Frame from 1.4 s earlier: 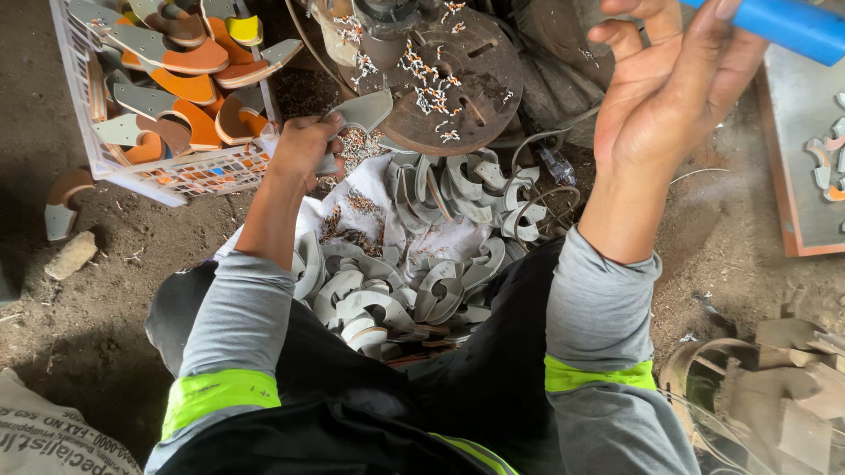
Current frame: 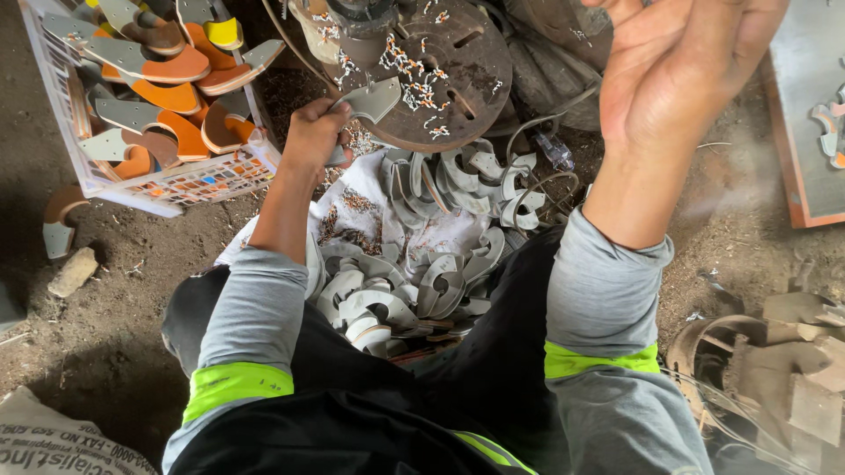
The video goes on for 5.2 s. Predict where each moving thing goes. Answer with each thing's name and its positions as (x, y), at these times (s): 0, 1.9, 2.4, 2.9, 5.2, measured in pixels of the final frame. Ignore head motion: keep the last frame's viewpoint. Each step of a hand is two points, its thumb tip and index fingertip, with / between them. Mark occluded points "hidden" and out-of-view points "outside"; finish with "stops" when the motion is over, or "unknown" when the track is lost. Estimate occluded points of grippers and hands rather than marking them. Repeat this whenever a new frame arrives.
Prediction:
gray curved flat piece: (366, 102) (368, 98) (368, 101) (359, 84) hidden
left hand: (349, 104)/(354, 113) (349, 97)/(355, 105) (349, 103)/(356, 107) (338, 89)/(346, 98) (426, 253)/(422, 253)
right hand: outside (579, 103)/(552, 104) unknown

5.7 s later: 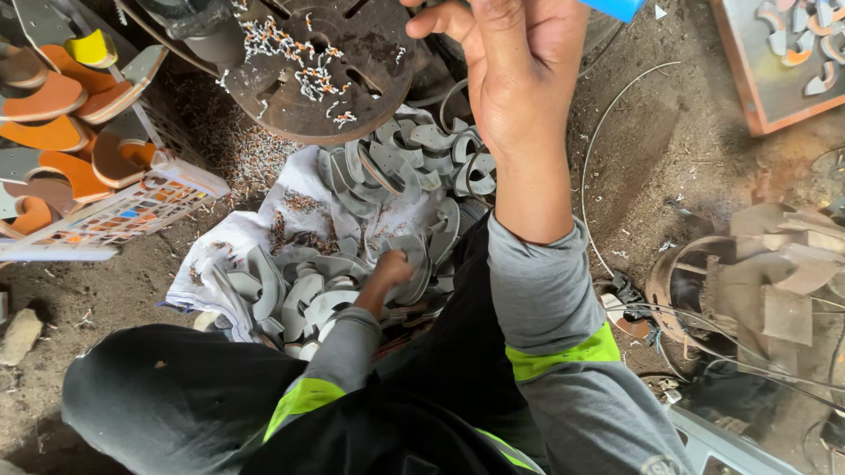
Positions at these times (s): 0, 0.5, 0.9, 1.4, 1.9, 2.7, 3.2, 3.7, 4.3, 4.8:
blue drill press lever handle: (614, 8) outside outside outside outside outside outside outside outside outside
gray curved flat piece: (409, 257) (371, 248) (326, 199) (271, 185) (314, 180) (284, 154) (259, 122) (246, 122) (271, 185) (268, 199)
left hand: (410, 271)/(409, 262) (377, 233)/(381, 257) (294, 252)/(313, 255) (268, 250)/(286, 242) (304, 208)/(305, 189) (260, 168)/(270, 178) (234, 134)/(252, 146) (227, 135)/(243, 146) (238, 203)/(253, 191) (192, 162)/(256, 194)

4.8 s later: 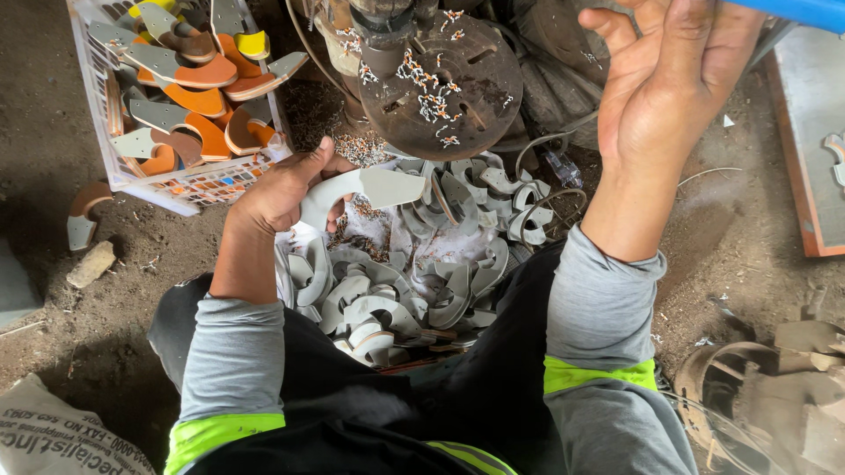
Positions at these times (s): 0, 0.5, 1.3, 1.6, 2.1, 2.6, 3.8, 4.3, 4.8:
gray curved flat piece: (370, 186) (373, 191) (370, 132) (366, 125) (366, 126) (373, 149) (351, 209) (355, 200) (323, 204)
left hand: (326, 139)/(359, 180) (343, 158)/(354, 188) (354, 136)/(355, 151) (351, 130)/(352, 143) (351, 129)/(351, 144) (355, 160)/(360, 160) (331, 194)/(318, 200) (334, 215)/(337, 210) (397, 271)/(391, 261)
right hand: (693, 3)/outside (694, 5)/outside outside outside outside outside (715, 11)/outside (700, 43)/(706, 62) (709, 44)/(709, 79)

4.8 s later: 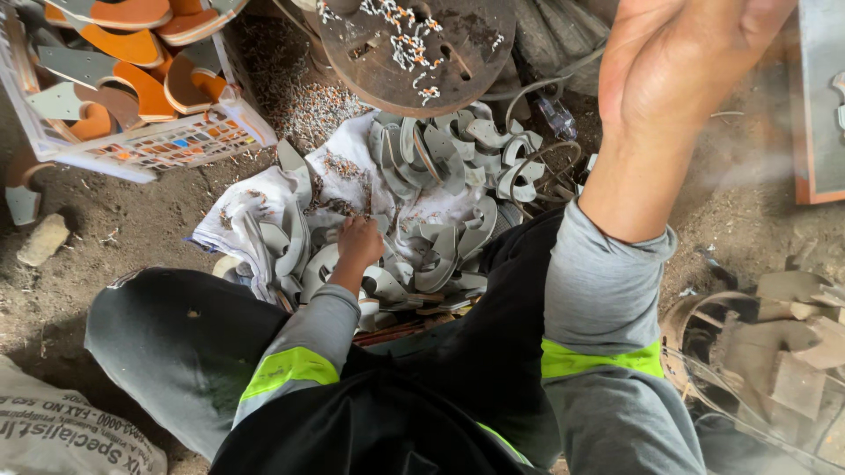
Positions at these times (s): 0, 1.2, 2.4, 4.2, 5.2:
gray curved flat piece: (294, 169) (308, 132) (346, 117) (302, 153) (302, 153)
gray curved flat piece: hidden hidden hidden (403, 195) (338, 72)
left hand: (380, 236)/(373, 225) (308, 142)/(314, 150) (322, 110)/(330, 132) (376, 197)/(388, 185) (321, 76)/(322, 97)
right hand: outside/(721, 1) outside outside outside outside

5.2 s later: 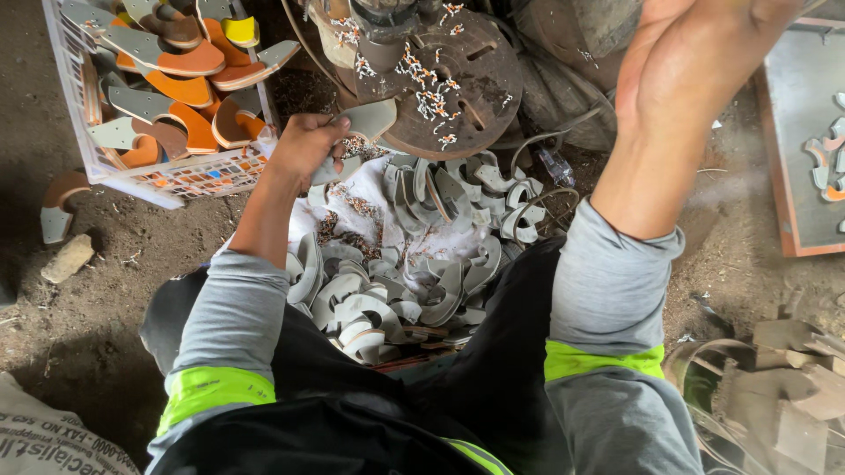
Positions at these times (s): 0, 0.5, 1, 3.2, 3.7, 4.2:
gray curved flat piece: (364, 120) (364, 118) (364, 118) (379, 104) stops
left hand: (349, 123)/(348, 140) (348, 120)/(346, 138) (348, 119)/(346, 138) (362, 113)/(365, 124) stops

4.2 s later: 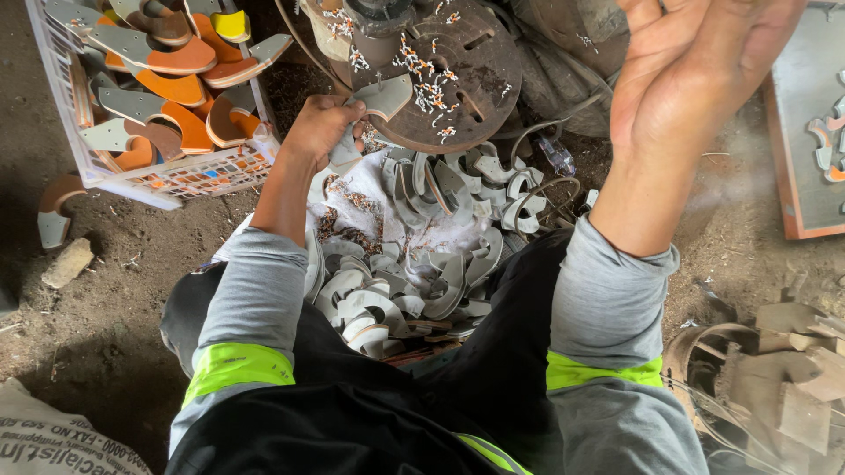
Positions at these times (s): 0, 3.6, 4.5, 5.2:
gray curved flat piece: hidden (454, 275) (372, 131) (366, 112)
left hand: (363, 107)/(367, 120) (449, 300)/(447, 287) (355, 139)/(362, 152) (348, 118)/(351, 132)
right hand: outside (663, 33)/(641, 43) outside outside

